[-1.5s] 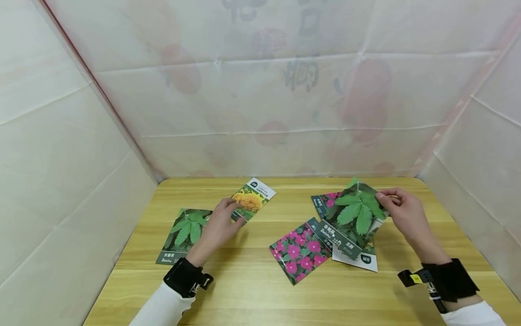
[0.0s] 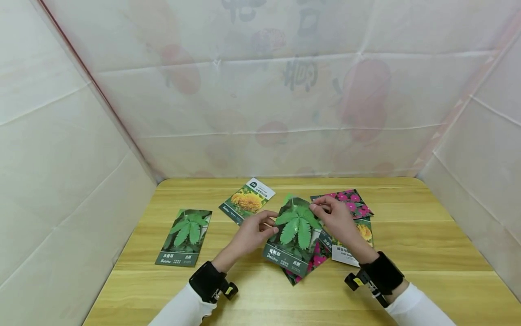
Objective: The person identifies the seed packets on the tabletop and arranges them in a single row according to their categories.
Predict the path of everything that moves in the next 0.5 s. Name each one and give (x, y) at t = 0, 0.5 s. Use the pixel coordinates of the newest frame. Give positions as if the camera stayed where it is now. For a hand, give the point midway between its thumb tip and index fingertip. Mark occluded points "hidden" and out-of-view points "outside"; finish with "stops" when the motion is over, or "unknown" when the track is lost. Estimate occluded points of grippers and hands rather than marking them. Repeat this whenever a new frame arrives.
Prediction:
green mimosa seed packet: (295, 235) (281, 230)
left hand: (276, 225) (262, 221)

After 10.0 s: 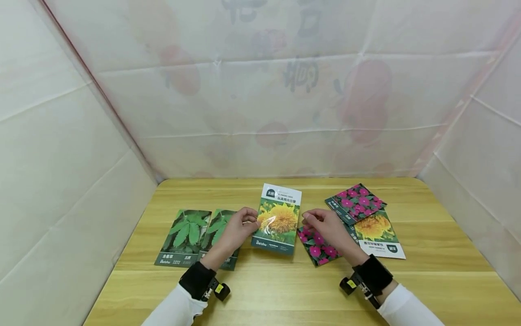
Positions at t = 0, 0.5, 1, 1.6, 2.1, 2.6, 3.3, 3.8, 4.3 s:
yellow sunflower seed packet: (277, 219) (275, 221) (267, 231) (265, 237) stops
yellow sunflower seed packet: (378, 232) (378, 232) (378, 232) (378, 232) (378, 232) (378, 232) (376, 224) (390, 230) (396, 235)
pink flower seed packet: (327, 239) (327, 239) (327, 239) (327, 239) (327, 239) (327, 239) (337, 241) (359, 246) (365, 249)
pink flower seed packet: (356, 204) (356, 204) (356, 204) (356, 204) (356, 204) (356, 204) (357, 199) (375, 199) (379, 202)
left hand: (255, 222) (252, 225) (238, 216) (234, 218) (234, 219) (235, 217) (232, 216) stops
right hand: (301, 217) (292, 221) (283, 228) (281, 233) (288, 230) (314, 237) (337, 238) (361, 242) (400, 227)

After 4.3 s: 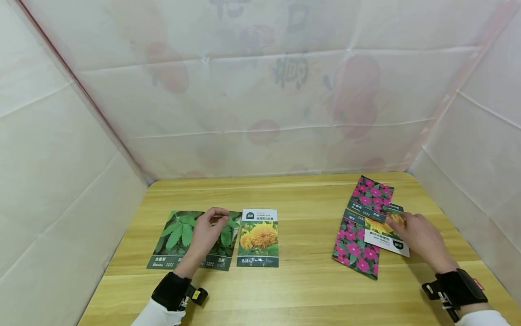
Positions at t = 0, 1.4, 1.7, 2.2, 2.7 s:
yellow sunflower seed packet: (388, 229) (398, 229) (408, 219) (409, 205) (361, 206)
left hand: (224, 217) (221, 219) (223, 215) (228, 214) (238, 216)
right hand: (392, 221) (417, 229) (433, 216) (436, 204) (382, 203)

